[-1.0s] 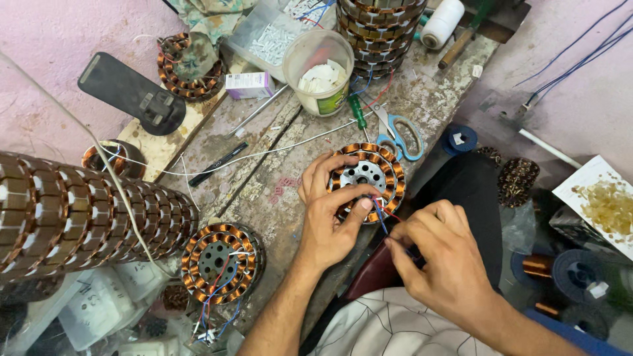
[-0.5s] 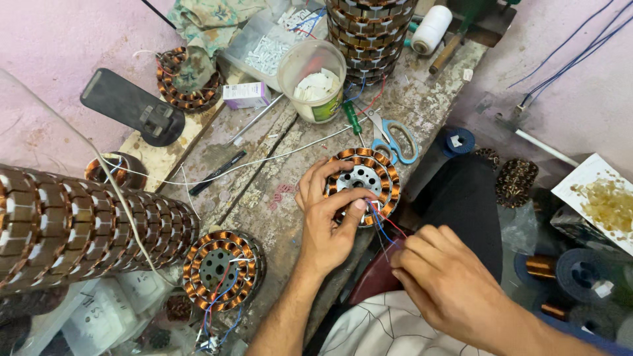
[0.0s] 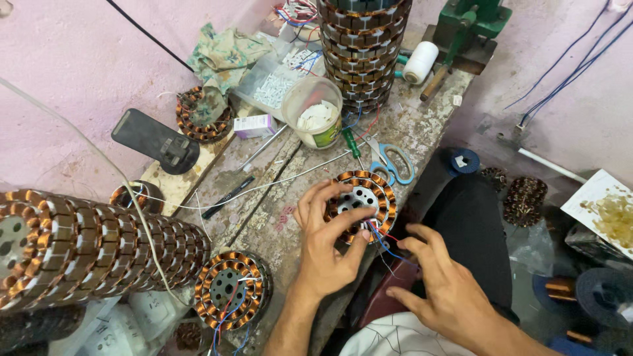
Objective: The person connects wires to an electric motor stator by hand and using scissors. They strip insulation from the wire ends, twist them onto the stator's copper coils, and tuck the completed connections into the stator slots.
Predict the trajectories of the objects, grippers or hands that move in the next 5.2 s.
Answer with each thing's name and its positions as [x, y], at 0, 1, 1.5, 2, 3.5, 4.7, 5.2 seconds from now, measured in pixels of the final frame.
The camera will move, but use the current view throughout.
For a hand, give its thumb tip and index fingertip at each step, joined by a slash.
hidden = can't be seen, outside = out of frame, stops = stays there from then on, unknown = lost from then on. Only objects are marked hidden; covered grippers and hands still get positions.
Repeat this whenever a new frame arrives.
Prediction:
red, blue and black lead wires: [384, 241] [397, 249] [384, 239] [392, 244] [390, 246] [388, 213] [389, 221]
left hand: [363, 235]/[368, 214] [357, 225]/[363, 207] [350, 226]/[362, 211] [352, 223]/[360, 210] [353, 224]/[363, 208] [349, 218]/[347, 195] [348, 220]/[358, 204]
right hand: [397, 294]/[401, 250] [369, 259]/[367, 228] [374, 257]/[368, 230] [367, 231]/[372, 212] [374, 228]/[361, 215] [367, 251]/[360, 215] [375, 257]/[364, 227]

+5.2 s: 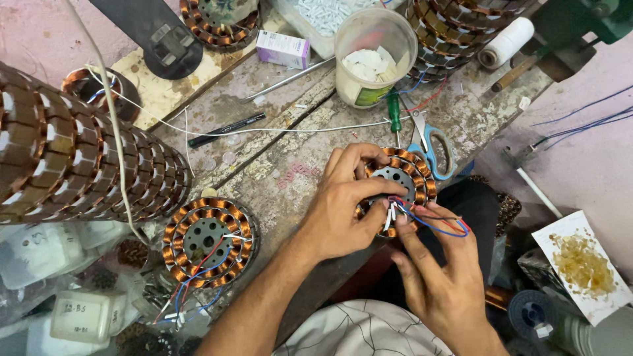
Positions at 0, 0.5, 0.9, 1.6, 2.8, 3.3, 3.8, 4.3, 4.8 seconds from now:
copper-wound motor stator: [393, 190] [394, 190] [395, 188] [398, 190] [391, 190] [391, 189] [398, 191] [397, 196] [401, 207]
red, blue and black lead wires: [433, 222] [427, 247] [433, 243] [438, 239] [431, 245] [431, 243] [428, 232] [437, 200] [447, 225]
left hand: [380, 204]/[401, 190] [379, 204]/[398, 195] [380, 216]/[400, 195] [383, 219]/[392, 193] [381, 208]/[399, 192] [383, 202]/[389, 187] [388, 199]/[391, 181] [386, 206]/[390, 180] [434, 245]/[429, 200]
right hand: [397, 252]/[400, 219] [387, 264]/[393, 221] [391, 263]/[400, 224] [396, 235]/[406, 226] [401, 210]/[413, 201] [397, 214]/[413, 212] [399, 218]/[413, 208] [390, 242]/[402, 209] [466, 238]/[474, 226]

